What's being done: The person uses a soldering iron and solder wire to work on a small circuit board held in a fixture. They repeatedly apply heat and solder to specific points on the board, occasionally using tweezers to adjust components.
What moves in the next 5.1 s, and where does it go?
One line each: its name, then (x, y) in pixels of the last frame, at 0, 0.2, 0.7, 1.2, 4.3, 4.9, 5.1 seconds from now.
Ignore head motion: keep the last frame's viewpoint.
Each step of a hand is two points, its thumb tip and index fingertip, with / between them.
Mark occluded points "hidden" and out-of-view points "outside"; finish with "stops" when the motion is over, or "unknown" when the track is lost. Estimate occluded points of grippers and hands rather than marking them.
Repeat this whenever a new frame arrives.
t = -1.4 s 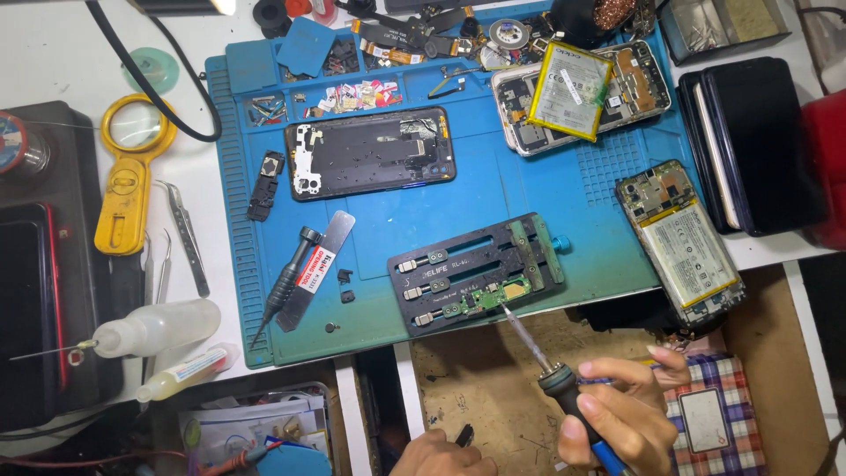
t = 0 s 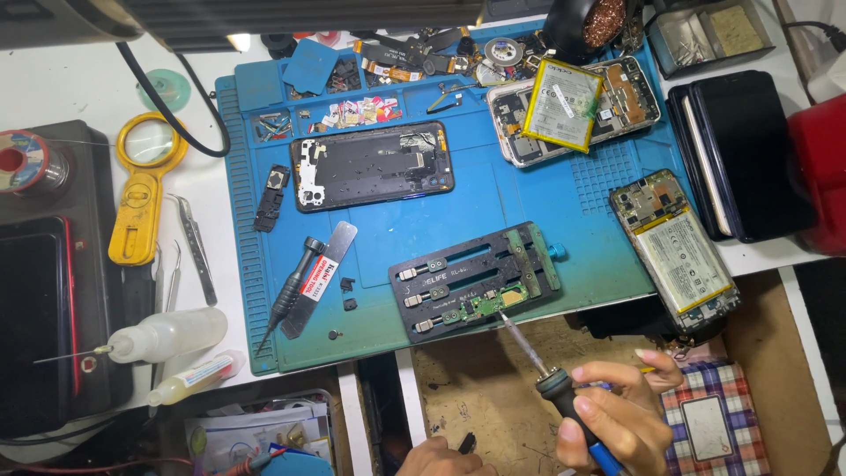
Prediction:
blue and black soldering iron: (567, 403) (568, 404) (570, 402) (570, 398) outside (619, 453) (609, 445)
left hand: (498, 473)/outside (499, 471)/outside (503, 471)/outside (499, 468)/outside outside stops
right hand: (571, 418)/(575, 406) (573, 418)/(576, 405) (574, 416)/(578, 406) (575, 415)/(578, 402) (655, 452)/(692, 444) (604, 434)/(605, 431) (593, 430)/(592, 424)

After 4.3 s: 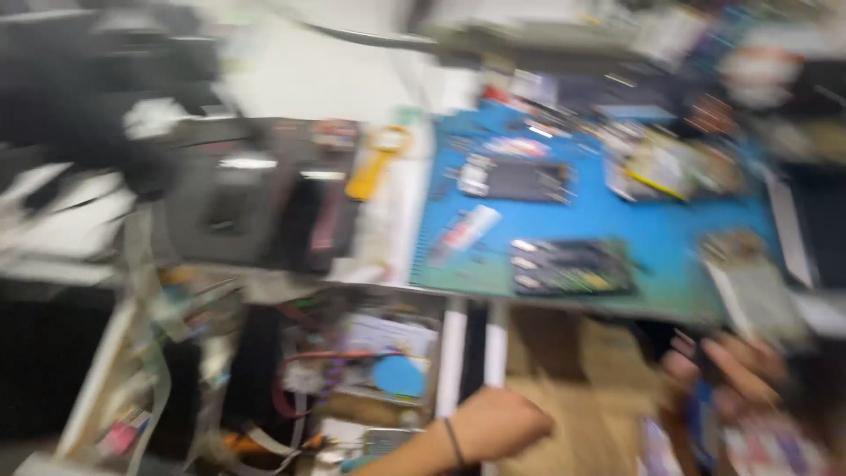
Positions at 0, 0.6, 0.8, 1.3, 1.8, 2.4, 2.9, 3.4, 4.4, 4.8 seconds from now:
blue and black soldering iron: (698, 390) (655, 385) (648, 382) (641, 378) (642, 377) (658, 377) (636, 366) (628, 353) (624, 348) (624, 343)
left hand: (533, 434)/(536, 437) (536, 433)/(531, 445) (532, 433)/(535, 445) (531, 431)/(531, 445) (531, 431)/(528, 447) (507, 432)/(515, 444) (562, 465)/(520, 449) (556, 452)/(519, 450) (550, 448)/(520, 450) (551, 444)/(518, 451)
right hand: (680, 370)/(710, 365) (645, 370)/(646, 368) (638, 369)/(637, 365) (633, 367)/(632, 361) (633, 365)/(632, 360) (650, 368)/(652, 365) (631, 368)/(632, 359) (628, 359)/(628, 350) (631, 357)/(629, 347) (631, 353)/(629, 344)

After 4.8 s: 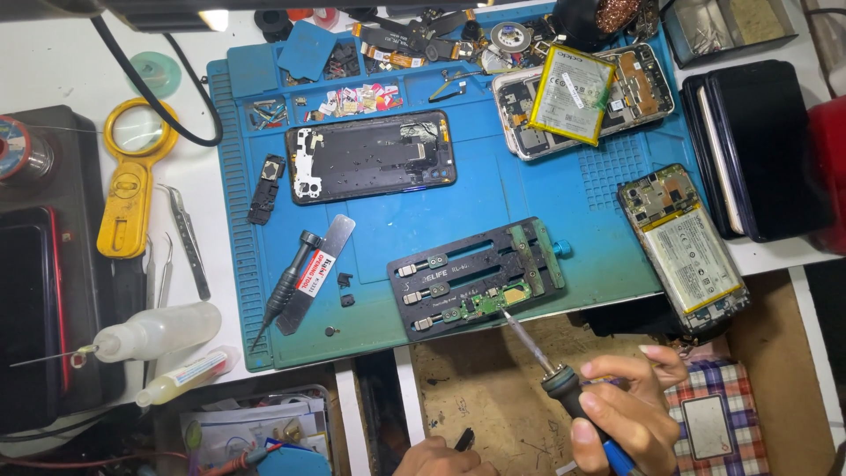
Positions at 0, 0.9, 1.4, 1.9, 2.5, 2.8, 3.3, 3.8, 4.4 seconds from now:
blue and black soldering iron: (576, 403) (590, 406) (634, 393) (650, 372) (759, 392) (812, 407) (788, 423) (758, 428) (746, 414)
right hand: (587, 417)/(583, 405) (603, 422)/(600, 409) (642, 413)/(635, 410) (649, 380)/(653, 360) (746, 365)/(733, 372) (797, 373)/(781, 393) (771, 393)/(775, 379) (732, 396)/(740, 372) (722, 388)/(730, 365)

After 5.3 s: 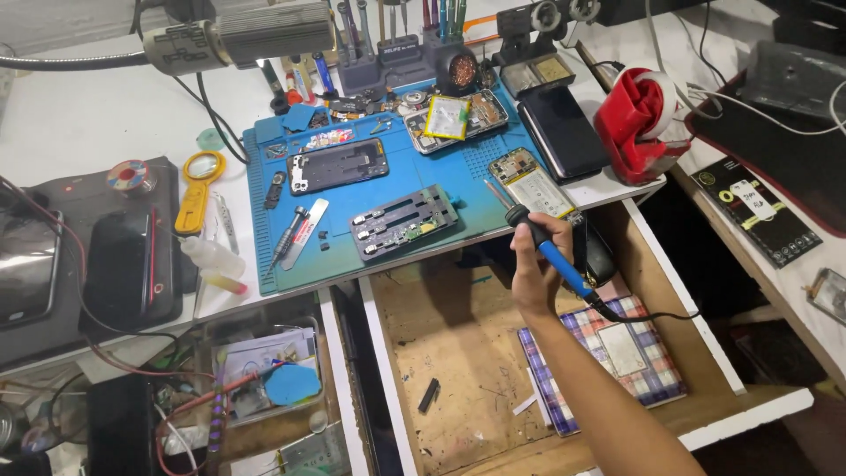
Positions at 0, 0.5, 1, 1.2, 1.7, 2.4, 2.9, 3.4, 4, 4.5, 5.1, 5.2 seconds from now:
blue and black soldering iron: (543, 243) (544, 246) (541, 245) (541, 243) (518, 253) (521, 253) (546, 242) (538, 242) (488, 253) (480, 276) (464, 259) (461, 257)
right hand: (522, 224)/(528, 216) (521, 228)/(527, 220) (519, 226)/(526, 219) (520, 227)/(527, 220) (496, 237)/(503, 228) (499, 236)/(509, 226) (529, 227)/(528, 230) (526, 236)/(525, 235) (489, 255)/(492, 246) (489, 272)/(482, 275) (466, 259)/(464, 259) (463, 256)/(463, 256)

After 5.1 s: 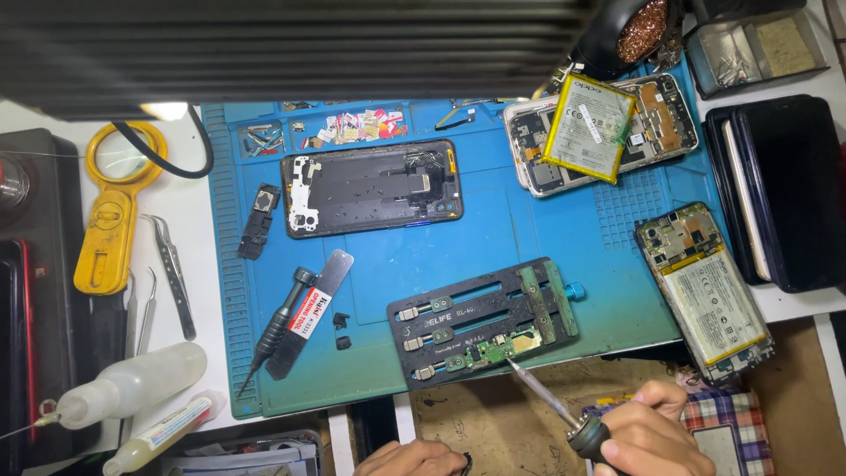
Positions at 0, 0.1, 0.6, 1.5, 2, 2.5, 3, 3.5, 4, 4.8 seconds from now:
blue and black soldering iron: (601, 450) (599, 450) (599, 447) (653, 470) outside outside outside outside outside outside
left hand: (462, 470)/(471, 457) (462, 472)/(472, 458) (455, 470)/(471, 455) (453, 472)/(456, 471) outside/(398, 469) (365, 475)/(364, 456) outside outside (508, 385)/(514, 399) (504, 385)/(508, 396)
right hand: (607, 453)/(603, 451) (604, 452)/(603, 451) (605, 451)/(602, 449) (658, 471)/(667, 451) outside outside/(670, 474) (639, 472)/(642, 450) (630, 461)/(636, 447) (644, 461)/(648, 443) outside/(660, 471)

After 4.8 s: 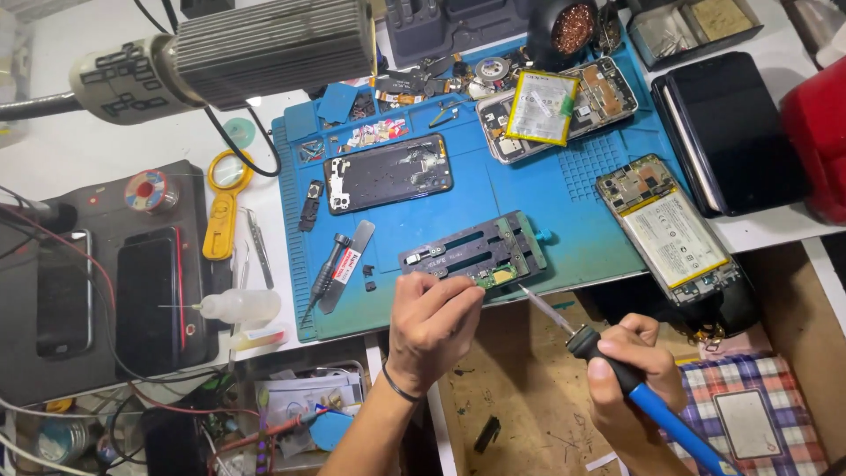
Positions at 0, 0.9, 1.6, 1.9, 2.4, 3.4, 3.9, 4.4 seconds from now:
blue and black soldering iron: (621, 376) (616, 372) (617, 376) (615, 371) (601, 365) (580, 360) stops
right hand: (599, 360)/(607, 349) (595, 359)/(600, 346) (593, 358)/(601, 347) (593, 357)/(599, 345) (585, 358)/(591, 343) (564, 357)/(570, 341) stops

